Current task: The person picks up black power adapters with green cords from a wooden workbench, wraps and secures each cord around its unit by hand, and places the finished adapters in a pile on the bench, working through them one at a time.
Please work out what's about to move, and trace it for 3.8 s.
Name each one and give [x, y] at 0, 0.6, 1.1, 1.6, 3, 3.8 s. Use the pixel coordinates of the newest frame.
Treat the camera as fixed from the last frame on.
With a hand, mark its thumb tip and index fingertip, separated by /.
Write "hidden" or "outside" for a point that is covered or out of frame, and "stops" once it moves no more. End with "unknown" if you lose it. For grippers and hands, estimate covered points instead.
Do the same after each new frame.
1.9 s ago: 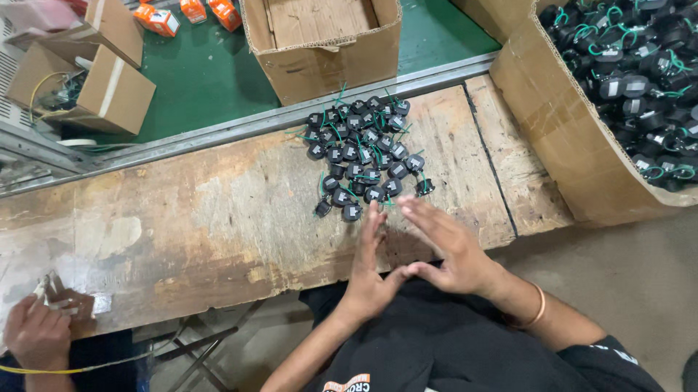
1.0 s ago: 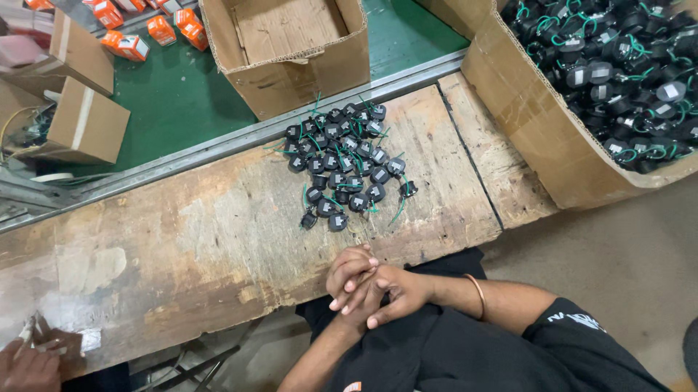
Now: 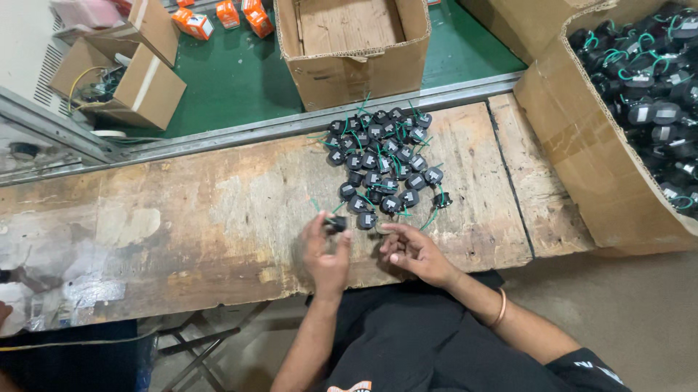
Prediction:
black adapter with green cord: [336, 224] [394, 267] [393, 265] [392, 264] hidden hidden
black adapter with green cord: [358, 204] [358, 204] [358, 204] [357, 206] [394, 259] [393, 261]
left hand: [348, 231]/[324, 212] [386, 241]/[390, 228] [394, 256]/[382, 250] [354, 220]/[348, 198] [387, 259]/[380, 242] [371, 253]/[359, 249]
right hand: [389, 258]/[378, 229] [384, 282]/[380, 266] [381, 278]/[379, 259] [387, 273]/[373, 256] [381, 274]/[382, 253] [383, 276]/[383, 257]

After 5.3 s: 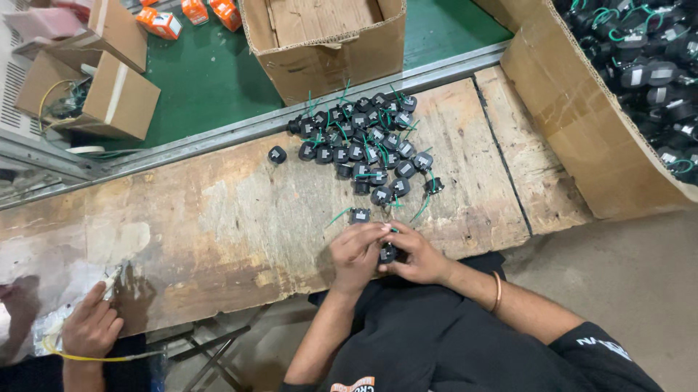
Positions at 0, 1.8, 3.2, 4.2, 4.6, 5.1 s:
black adapter with green cord: [359, 216] [359, 216] [351, 220] [394, 244] [395, 238] [402, 249]
left hand: [382, 232]/[385, 227] [336, 216]/[332, 206] [338, 216]/[334, 210] [384, 233]/[380, 228] [386, 247]/[384, 239] [371, 211]/[361, 200]
right hand: [382, 269]/[380, 237] [662, 116]/[688, 96] [394, 257]/[387, 249] [398, 257]/[386, 230] [398, 253]/[394, 230] [397, 261]/[392, 242]

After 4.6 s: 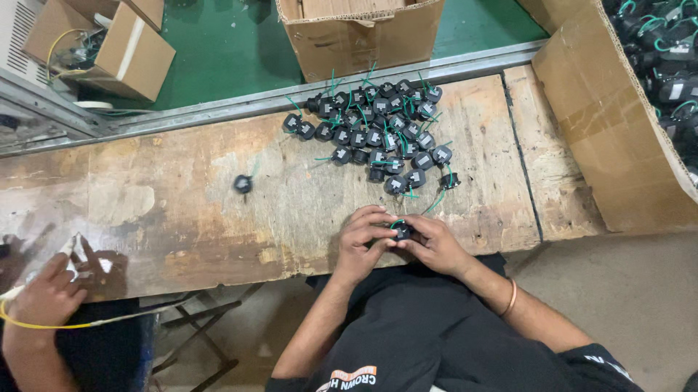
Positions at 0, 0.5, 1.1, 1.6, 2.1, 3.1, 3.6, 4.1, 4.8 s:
black adapter with green cord: [376, 174] [376, 174] [357, 213] [408, 239] [411, 244] hidden hidden hidden hidden
black adapter with green cord: [396, 185] [396, 185] [396, 185] [396, 185] [396, 185] [404, 244] [408, 238] [410, 247] [435, 239]
black adapter with green cord: [416, 179] [416, 179] [416, 179] [416, 179] [416, 179] [416, 179] [416, 179] [416, 179] [400, 238]
left hand: [391, 238]/[390, 230] [379, 201]/[371, 188] [361, 209]/[358, 203] [397, 250]/[399, 237] [390, 211]/[392, 201] [395, 235]/[394, 232] [408, 247]/[406, 237] [398, 210]/[400, 206] [388, 214]/[395, 210]
right hand: [401, 245]/[399, 222] [399, 253]/[397, 234] [399, 244]/[395, 219] [401, 254]/[402, 233] [400, 254]/[400, 238] [400, 263]/[398, 232] [399, 257]/[397, 225] [402, 265]/[404, 239] [413, 253]/[409, 221]

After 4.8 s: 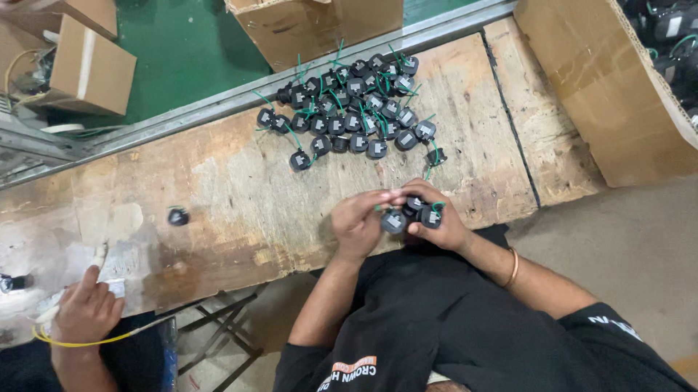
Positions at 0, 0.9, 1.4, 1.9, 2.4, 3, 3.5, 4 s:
black adapter with green cord: [431, 217] [427, 233] [447, 204] [442, 204] [445, 201] [447, 201] [557, 209] hidden
black adapter with green cord: [394, 221] [407, 230] [430, 194] [422, 195] [428, 189] [431, 189] [546, 192] hidden
black adapter with green cord: [376, 148] [379, 147] [353, 195] [407, 212] [408, 204] [414, 209] [534, 181] hidden
left hand: [380, 198]/[386, 194] [396, 172]/[386, 158] [373, 192]/[365, 178] [401, 209]/[400, 203] [399, 200]/[399, 198] [380, 199]/[373, 190] [373, 192]/[369, 185] [370, 190]/[367, 185]
right hand: [411, 232]/[404, 200] [402, 245]/[398, 223] [429, 213]/[420, 188] [417, 213]/[411, 192] [418, 208]/[417, 186] [429, 213]/[420, 187] [519, 187]/[545, 171] [670, 83]/[691, 66]

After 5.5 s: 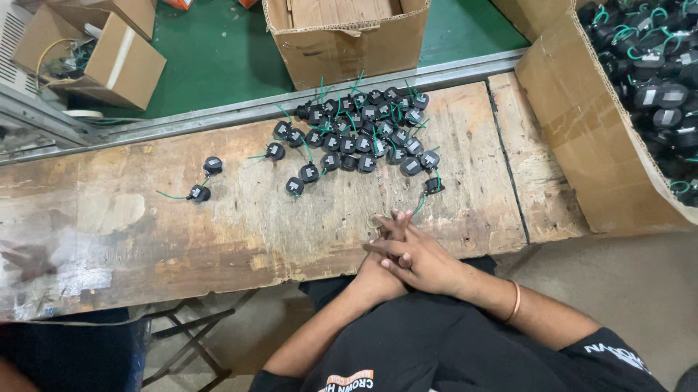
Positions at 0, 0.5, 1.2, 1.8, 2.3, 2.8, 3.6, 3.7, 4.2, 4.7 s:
left hand: [421, 256]/[404, 212] [416, 266]/[407, 220] [420, 249]/[394, 205] [414, 251]/[410, 215] [424, 261]/[437, 248] [433, 267]/[403, 204] [445, 331]/[424, 253] [447, 342]/[429, 262] [311, 224]/[277, 206] [312, 206]/[315, 194]
right hand: [384, 265]/[372, 244] [386, 286]/[392, 239] [390, 262]/[387, 233] [387, 269]/[383, 232] [392, 281]/[385, 250] [404, 303]/[390, 239] [433, 258]/[402, 227] [429, 268]/[394, 247] [414, 247]/[401, 226] [411, 255]/[394, 241]

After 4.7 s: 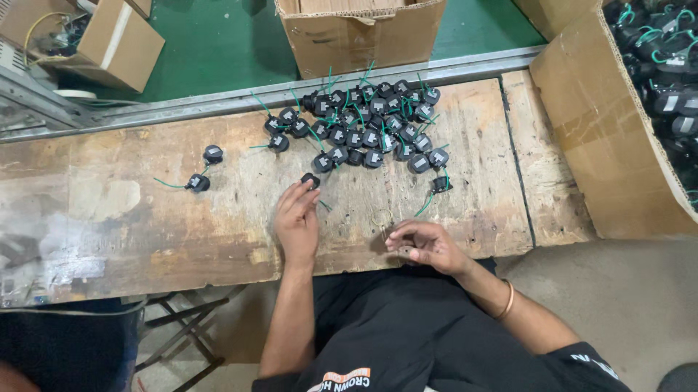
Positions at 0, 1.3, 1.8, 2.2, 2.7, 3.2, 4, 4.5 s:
black adapter with green cord: [310, 181] [399, 245] [405, 240] [407, 232] hidden hidden hidden hidden
black adapter with green cord: [323, 162] [323, 162] [337, 178] [373, 213] [409, 237] [408, 243] hidden hidden
black adapter with green cord: [338, 155] [338, 155] [338, 155] [338, 155] [338, 155] [338, 155] [406, 248] [393, 240]
left hand: [313, 200]/[317, 187] [400, 239]/[387, 232] [342, 186]/[328, 162] [369, 215]/[367, 208] [397, 243]/[392, 235] [348, 177]/[334, 151] [409, 231]/[408, 221] [401, 243]/[390, 233]
right hand: [413, 253]/[396, 238] [397, 253]/[396, 232] [396, 249]/[390, 227] [396, 246]/[398, 209] [395, 248]/[396, 228] [399, 251]/[392, 228] [396, 259]/[397, 236] [394, 254]/[396, 229]

